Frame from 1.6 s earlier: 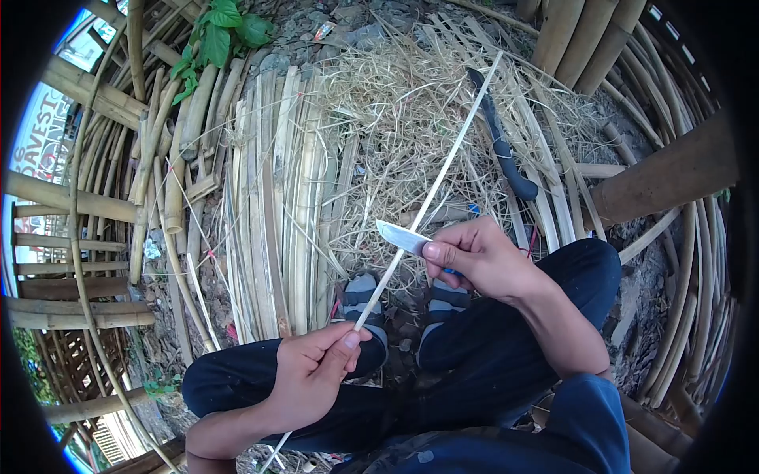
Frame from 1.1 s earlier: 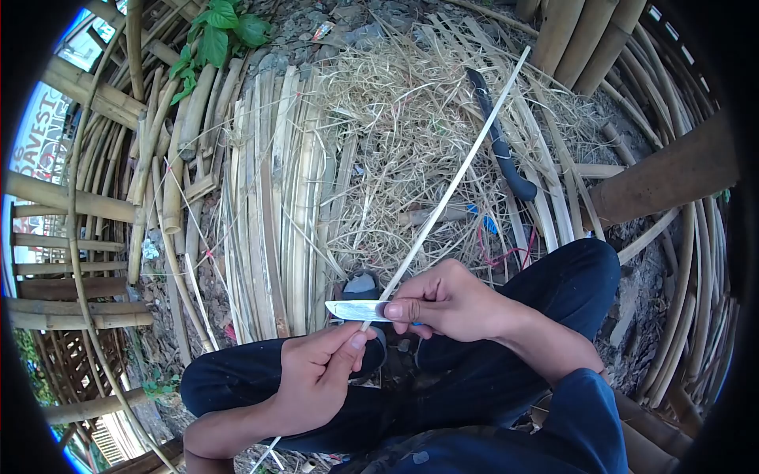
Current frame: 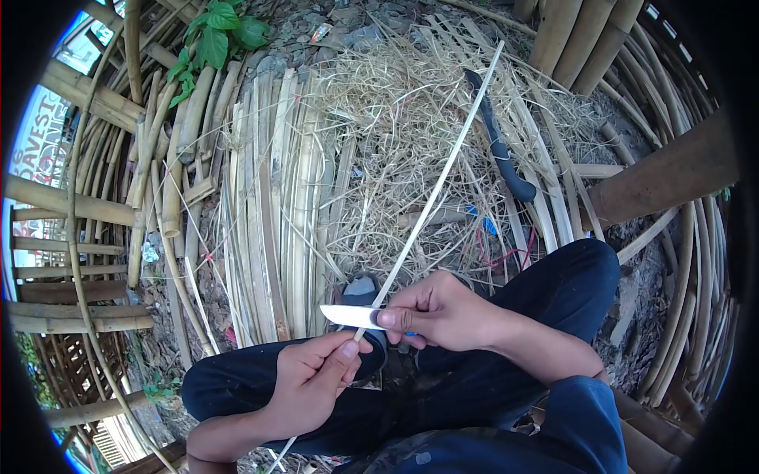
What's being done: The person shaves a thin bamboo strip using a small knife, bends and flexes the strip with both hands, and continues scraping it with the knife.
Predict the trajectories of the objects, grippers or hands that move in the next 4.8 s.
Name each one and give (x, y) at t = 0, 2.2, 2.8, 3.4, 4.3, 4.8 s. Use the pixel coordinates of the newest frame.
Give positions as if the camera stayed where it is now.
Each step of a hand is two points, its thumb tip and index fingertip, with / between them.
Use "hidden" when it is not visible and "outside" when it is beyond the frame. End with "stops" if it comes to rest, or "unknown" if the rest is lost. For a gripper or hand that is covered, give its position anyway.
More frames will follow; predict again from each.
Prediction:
small knife with blue handle: (375, 319) (394, 307) (387, 333) (402, 308) (404, 286) (427, 262)
left hand: (350, 345)/(368, 348) (343, 353)/(360, 371) unknown
right hand: (378, 316)/(395, 340) (393, 300)/(410, 330) (387, 328)/(394, 347) (405, 303)/(415, 323) (403, 281)/(417, 309) (423, 253)/(435, 282)

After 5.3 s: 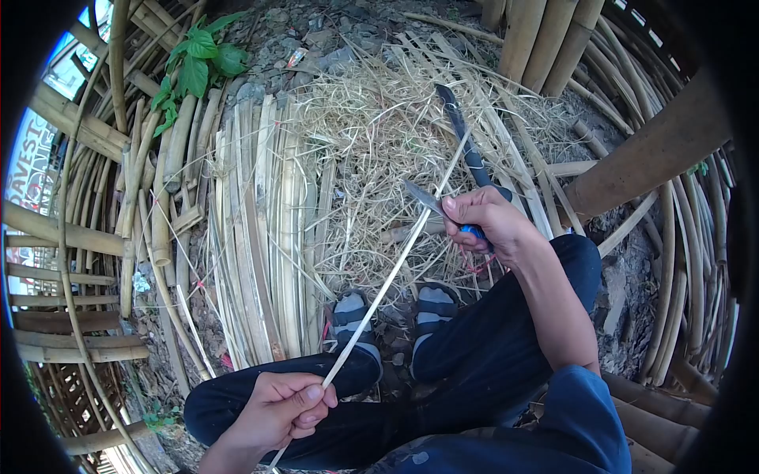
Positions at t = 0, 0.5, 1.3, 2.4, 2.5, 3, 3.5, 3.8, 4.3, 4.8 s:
thin bamboo strip: (378, 297) (369, 285) (346, 308) (342, 301) (339, 302) (350, 308) (354, 299) (359, 302) (355, 305) (362, 287)
small knife with blue handle: (446, 211) (518, 163) (333, 352) (393, 248) (367, 286) (350, 336) (399, 239) (357, 320) (391, 253) (366, 297)
left hand: (319, 386)/(334, 400) (311, 394)/(326, 410) (329, 365)/(337, 355) (320, 371)/(334, 373) (318, 367)/(332, 369) (325, 371)/(336, 374) (326, 380)/(334, 383) (329, 380)/(338, 383) (320, 385)/(331, 391) (323, 383)/(337, 389)
right hand: (442, 201)/(449, 231) (513, 146)/(513, 167) (336, 352)/(354, 372) (394, 246)/(402, 272) (369, 284)/(382, 308) (353, 328)/(369, 343) (400, 233)/(411, 262) (355, 316)/(374, 339) (391, 247)/(403, 274) (366, 291)/(382, 314)

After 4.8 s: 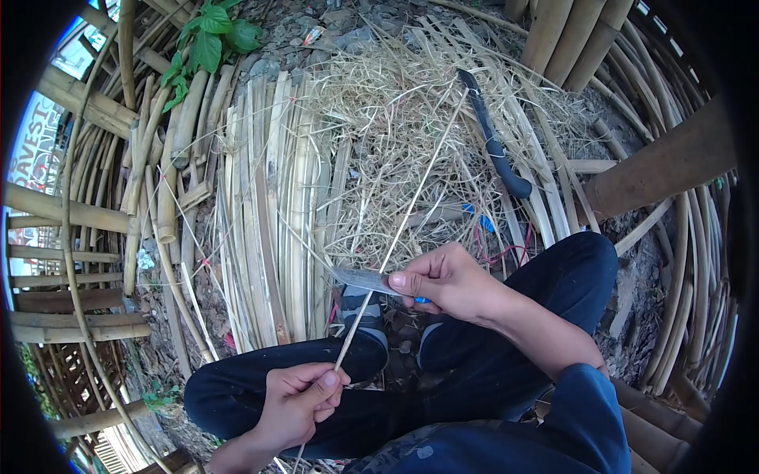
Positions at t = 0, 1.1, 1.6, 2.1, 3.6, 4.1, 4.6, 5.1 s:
thin bamboo strip: (382, 273) (377, 273) (372, 276) (378, 269) (362, 306) (349, 324) (333, 346) (272, 355)
small knife with blue handle: (387, 284) (418, 246) (445, 210) (424, 241) (433, 254) (443, 252) (463, 221) (522, 162)
left hand: (335, 374)/(349, 381) (328, 375)/(342, 381) (322, 378)/(336, 384) (324, 377)/(336, 383) (308, 425)/(317, 430) (294, 452)/(305, 453) outside outside
right hand: (388, 278)/(402, 304) (418, 236)/(426, 263) (445, 205)/(452, 235) (427, 233)/(438, 266) (433, 243)/(446, 274) (443, 243)/(454, 269) (463, 215)/(474, 242) (522, 157)/(525, 188)

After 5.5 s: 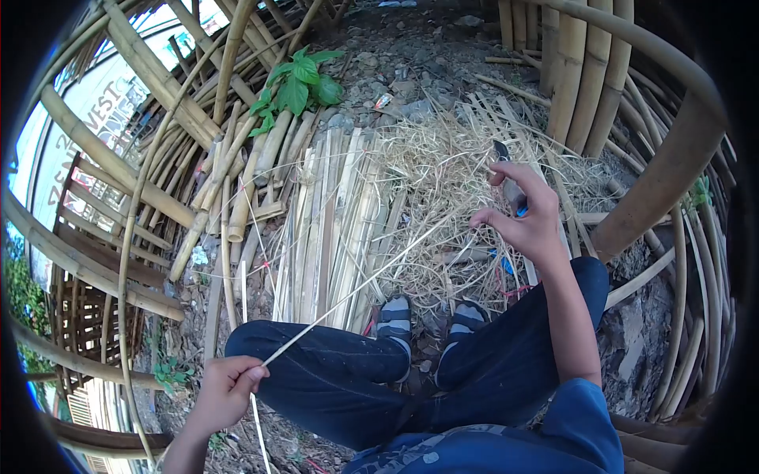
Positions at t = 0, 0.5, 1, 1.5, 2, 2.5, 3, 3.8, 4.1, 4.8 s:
thin bamboo strip: (311, 327) (299, 216) (189, 116) (166, 152) (175, 214) (238, 202) (345, 78) (364, 70) (346, 104) (342, 63)
small knife with blue handle: (514, 192) (569, 195) (620, 156) (659, 189) (676, 195) (631, 167) (593, 124) (577, 158) (571, 154) (556, 142)
left hand: (260, 370)/(264, 376) (237, 261)/(241, 258) (130, 165)/(128, 134) (112, 185)/(120, 174) (117, 247)/(131, 257) (167, 208)/(195, 218) (296, 104)/(303, 100) (349, 78)/(352, 76) (453, 124)/(448, 106) (444, 105)/(430, 83)
right hand: (477, 212)/(494, 178) (559, 190)/(559, 180) (610, 157)/(611, 153) (642, 203)/(646, 212) (657, 225)/(660, 226) (613, 191)/(618, 189) (578, 131)/(584, 139) (575, 160)/(576, 159) (556, 181)/(559, 180) (550, 140)/(553, 146)

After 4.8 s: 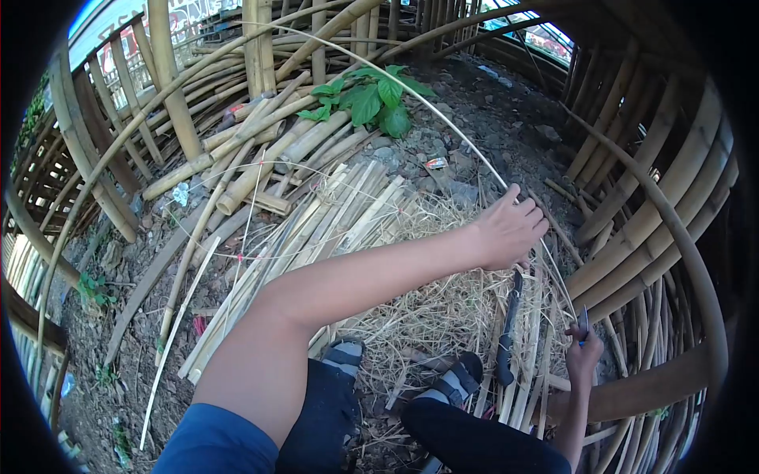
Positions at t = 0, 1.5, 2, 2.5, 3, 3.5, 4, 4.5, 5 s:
thin bamboo strip: (457, 129) (560, 289) (550, 280) (555, 301) (546, 302) (529, 294) (515, 293) (517, 296) (508, 293)
small knife with blue handle: (584, 329) (536, 308) (579, 293) (521, 321) (517, 321) (573, 300) (481, 319) (502, 324) (515, 322)
left hand: (530, 255)/(533, 226) (515, 314)/(511, 336) (486, 314)/(506, 311) (500, 330)/(488, 359) (482, 329)/(462, 359) (436, 329)/(464, 322) (453, 310)/(443, 339) (447, 325)/(467, 326) (424, 322)/(444, 329)
right hand: (580, 326)/(579, 331) (539, 314)/(518, 336) (582, 294)/(561, 315) (524, 325)/(508, 350) (522, 326)/(508, 349) (569, 308)/(552, 328) (486, 319)/(476, 343) (504, 326)/(494, 347) (518, 321)/(508, 339)

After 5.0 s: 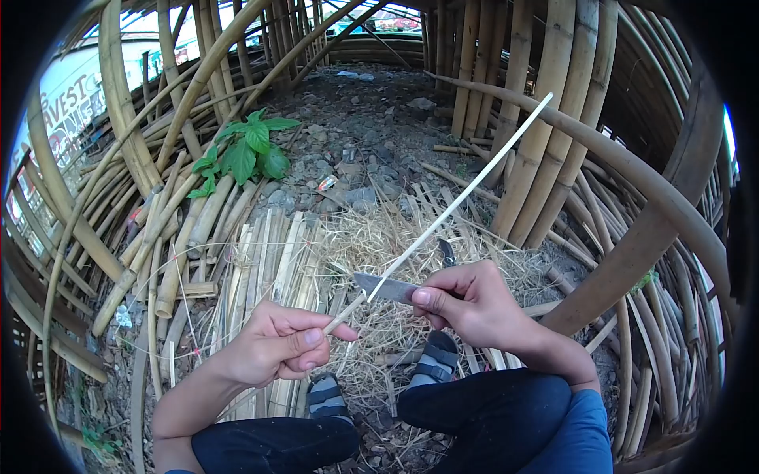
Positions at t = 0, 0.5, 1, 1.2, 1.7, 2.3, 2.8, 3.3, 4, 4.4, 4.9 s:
thin bamboo strip: (387, 275) (386, 279) (404, 279) (401, 293) (389, 272) (407, 262) (399, 264) (389, 284) (408, 278) (392, 271) (389, 280)
small knife with blue handle: (410, 295) (497, 226) (492, 235) (496, 241) (486, 230) (376, 300) (405, 283) (428, 286) (472, 259) (409, 266) (405, 270)
left hand: (322, 334)/(350, 331) (289, 361)/(314, 360) (337, 338)/(356, 338) (346, 337)/(366, 335) (337, 320)/(351, 324) (347, 314)/(364, 317) (329, 321)/(346, 321) (314, 336)/(330, 343) (350, 334)/(364, 343) (371, 298)/(383, 308) (363, 308)/(367, 329)
right hand: (410, 294)/(415, 312) (498, 229)/(491, 257) (485, 218)/(472, 227) (485, 209)/(480, 219) (503, 212)/(479, 219) (379, 301)/(376, 315) (409, 282)/(405, 294) (433, 277)/(430, 296) (458, 232)/(451, 239) (410, 269)/(399, 291) (401, 284)/(405, 311)

